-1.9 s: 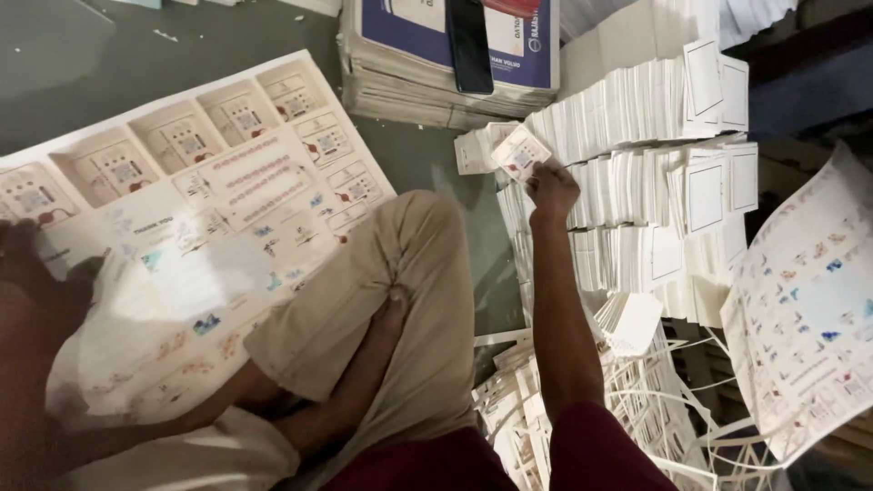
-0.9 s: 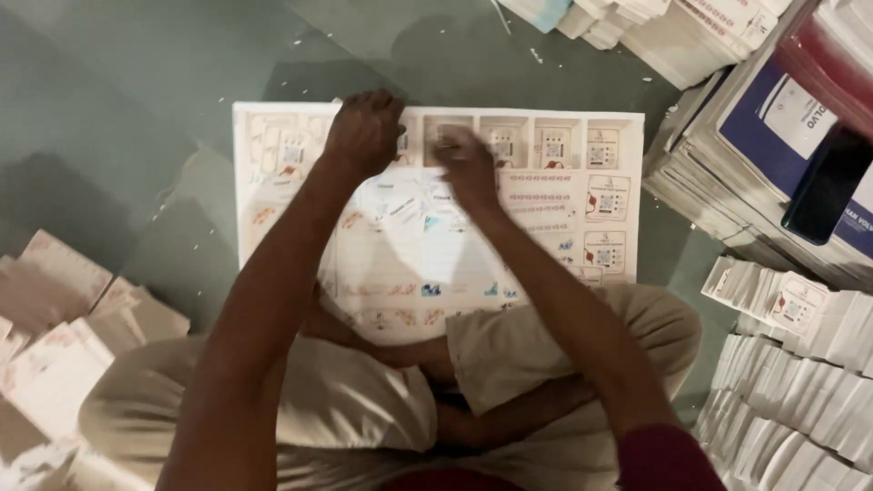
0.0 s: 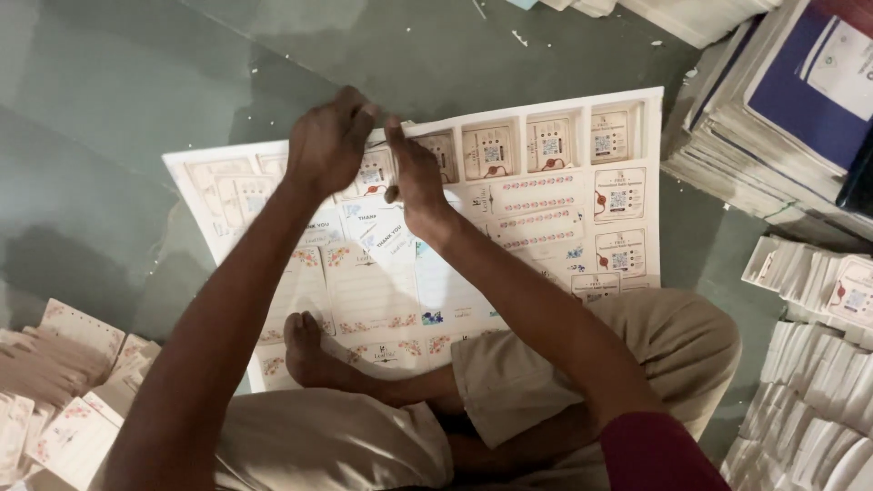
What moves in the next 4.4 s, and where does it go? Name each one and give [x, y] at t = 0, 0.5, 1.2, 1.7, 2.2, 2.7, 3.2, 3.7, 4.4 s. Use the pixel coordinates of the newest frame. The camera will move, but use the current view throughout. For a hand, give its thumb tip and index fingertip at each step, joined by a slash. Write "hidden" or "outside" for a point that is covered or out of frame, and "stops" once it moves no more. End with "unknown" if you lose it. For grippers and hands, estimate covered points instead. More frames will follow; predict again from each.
stack of large die-cut printed sheets: [430, 252] [431, 239] [434, 233] stops
thick bundle of QR-code cards: hidden hidden [257, 81] [346, 216] [354, 194] [358, 177] [372, 169] [345, 144] [335, 177]
left hand: [371, 110]/[362, 116] [383, 179]/[374, 141] [252, 70]/[258, 61] [343, 233]/[340, 208] [354, 209]/[348, 190] [347, 190]/[344, 174] [361, 184]/[365, 152] [358, 159]/[345, 128] [340, 199]/[337, 156]
right hand: [391, 119]/[375, 146] [400, 112]/[383, 147] [397, 120]/[373, 138] [381, 133]/[383, 136] [381, 143]/[380, 147] [394, 123]/[386, 140] [385, 116]/[382, 144] [393, 123]/[376, 141] [386, 130]/[390, 132]

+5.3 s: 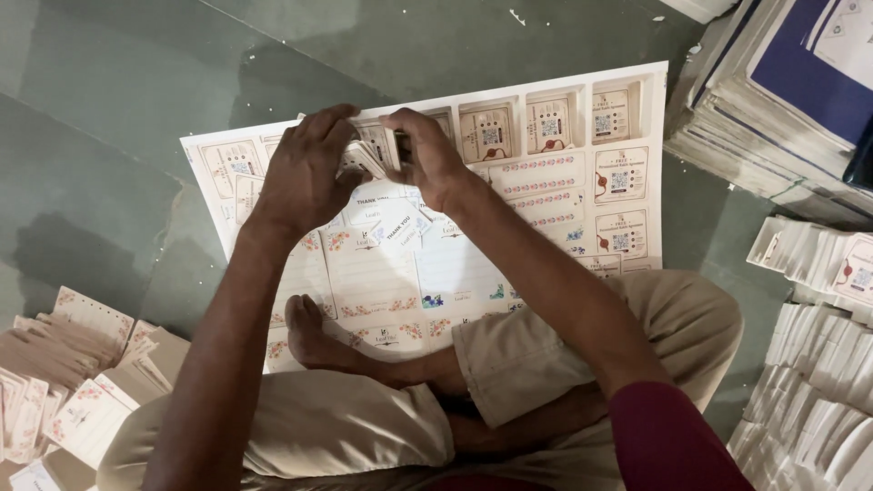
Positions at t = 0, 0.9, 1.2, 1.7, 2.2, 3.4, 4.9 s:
thick bundle of QR-code cards: [360, 155] [321, 158] [337, 161] [353, 152] [369, 149] [340, 164] [332, 159]
left hand: [363, 178]/[355, 133] [326, 188]/[311, 143] [342, 186]/[330, 138] [355, 175]/[349, 130] [367, 174]/[360, 122] [343, 192]/[329, 135] [342, 196]/[321, 136]
right hand: [389, 117]/[380, 130] [379, 130]/[376, 138] [382, 119]/[380, 129] [390, 119]/[390, 133] [387, 116]/[381, 131] [385, 113]/[380, 129] [392, 99]/[384, 119]

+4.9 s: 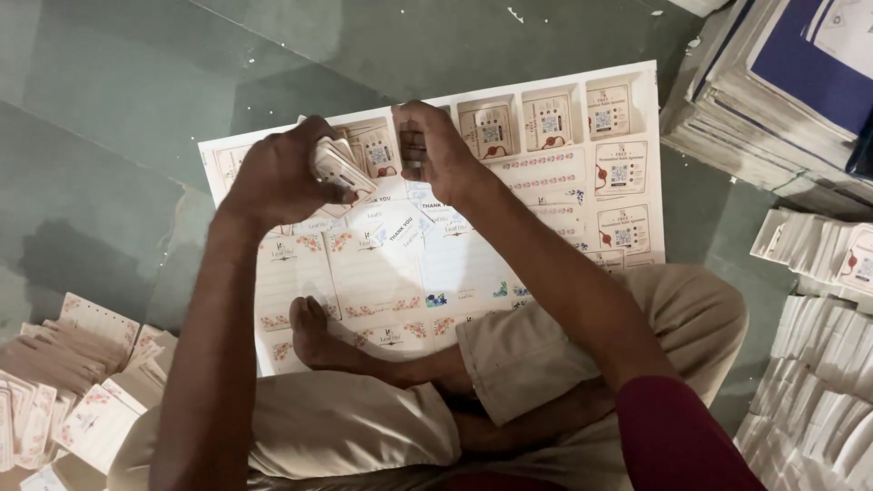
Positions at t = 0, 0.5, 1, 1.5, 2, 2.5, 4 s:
stack of large die-cut printed sheets: [439, 224] [441, 221] [441, 226] [445, 229] [442, 230] [454, 221] [411, 162]
thick bundle of QR-code cards: [342, 165] [355, 167] [362, 159] [379, 164] [376, 166] [339, 147] [420, 187]
left hand: [352, 201]/[332, 143] [359, 192]/[348, 145] [361, 187]/[352, 138] [380, 189]/[368, 139] [381, 192]/[363, 142] [350, 172]/[314, 118] [423, 213]/[400, 174]
right hand: [400, 108]/[392, 128] [390, 148]/[392, 146] [394, 124]/[387, 129] [385, 123]/[379, 138] [390, 127]/[383, 147] [414, 133]/[431, 113] [436, 220]/[452, 146]

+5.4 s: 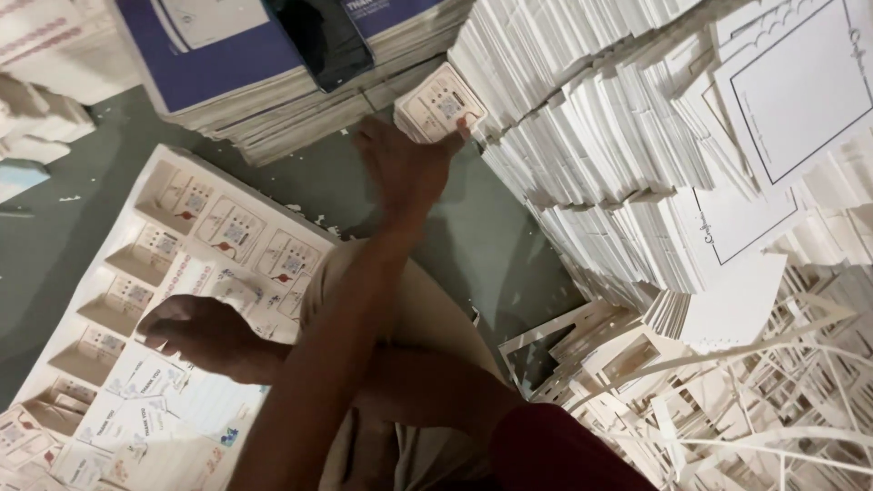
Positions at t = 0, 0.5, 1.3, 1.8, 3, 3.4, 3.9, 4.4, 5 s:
thick bundle of QR-code cards: [441, 105] [465, 93] [385, 173] stops
bunch of loose QR-code cards: outside outside outside outside hidden outside [10, 467] [2, 469] [88, 473]
left hand: [465, 127]/[391, 114] [469, 130]/[424, 72] [146, 425]/[80, 428] [139, 389]/[116, 386] [48, 375]/outside [28, 368]/outside [78, 410]/[30, 438] [83, 406]/[32, 427] [150, 383]/[113, 372]
right hand: [146, 331]/[144, 331] [167, 316]/[162, 316] [172, 320]/[174, 301] [174, 343]/[128, 305] [154, 403]/[125, 382] [141, 419]/[111, 401] [149, 406]/[122, 387] [147, 407]/[116, 392] [142, 356]/[139, 368]

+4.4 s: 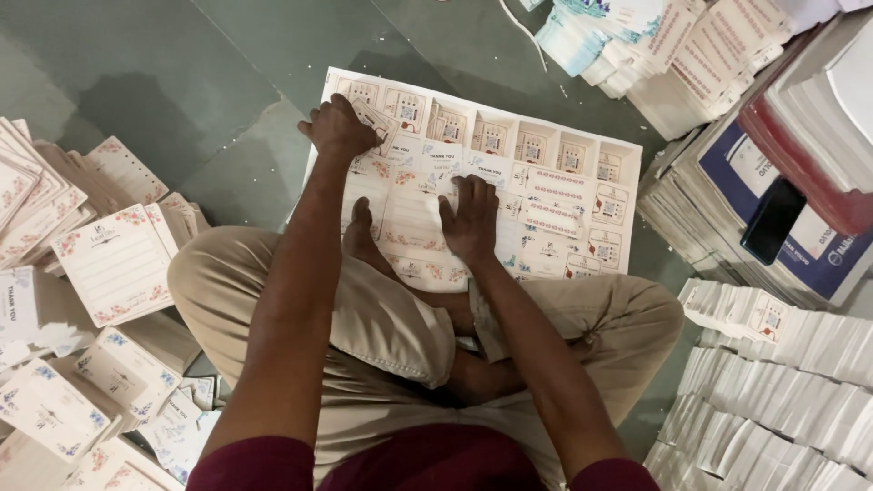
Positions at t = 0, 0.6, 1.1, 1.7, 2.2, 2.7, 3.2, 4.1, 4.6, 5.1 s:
stack of large die-cut printed sheets: [467, 200] [467, 200] [467, 200] [463, 207] [463, 207] [462, 204] [465, 205] [469, 203] [449, 195] [440, 206]
bunch of loose QR-code cards: [368, 120] [475, 203] [477, 204] [442, 137] [430, 130] [435, 133] [436, 135] [438, 132] [432, 138] [359, 72]
left hand: [378, 142]/[338, 108] [476, 201]/[459, 169] [434, 178]/[436, 125] [416, 103]/[412, 97] [419, 105]/[412, 104] [420, 105]/[410, 89] [421, 106]/[401, 107] [341, 102]/[300, 75] [349, 109]/[346, 90] [349, 125]/[349, 104]
right hand: [441, 201]/[454, 179] [482, 185]/[465, 185] [471, 206]/[449, 187] [435, 145]/[428, 130] [443, 140]/[429, 123] [449, 141]/[434, 122] [442, 147]/[427, 132] [442, 138]/[429, 120] [435, 150]/[448, 119] [358, 81]/[361, 74]

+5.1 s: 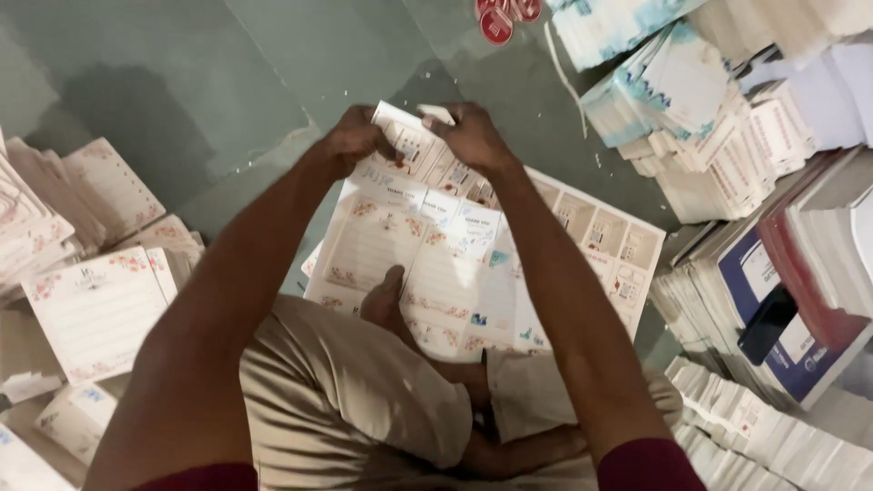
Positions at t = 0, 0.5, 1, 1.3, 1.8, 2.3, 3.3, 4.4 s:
stack of large die-cut printed sheets: [480, 259] [479, 254] [475, 252] [473, 250] [481, 243] [488, 251] [501, 235] [501, 235]
bunch of loose QR-code cards: [436, 115] [484, 91] [415, 139] [402, 119] [409, 114] [428, 120] [576, 398] outside
left hand: [401, 158]/[403, 134] [389, 154]/[388, 134] [382, 138]/[388, 135] [395, 90]/[406, 119] [388, 95]/[386, 119] [383, 96]/[389, 123] [540, 425]/[607, 372] outside
right hand: [423, 115]/[422, 106] [467, 87]/[477, 65] [400, 156]/[417, 121] [386, 143]/[404, 119] [389, 133]/[403, 114] [397, 141]/[414, 119] [580, 378]/[566, 351] outside/[549, 473]

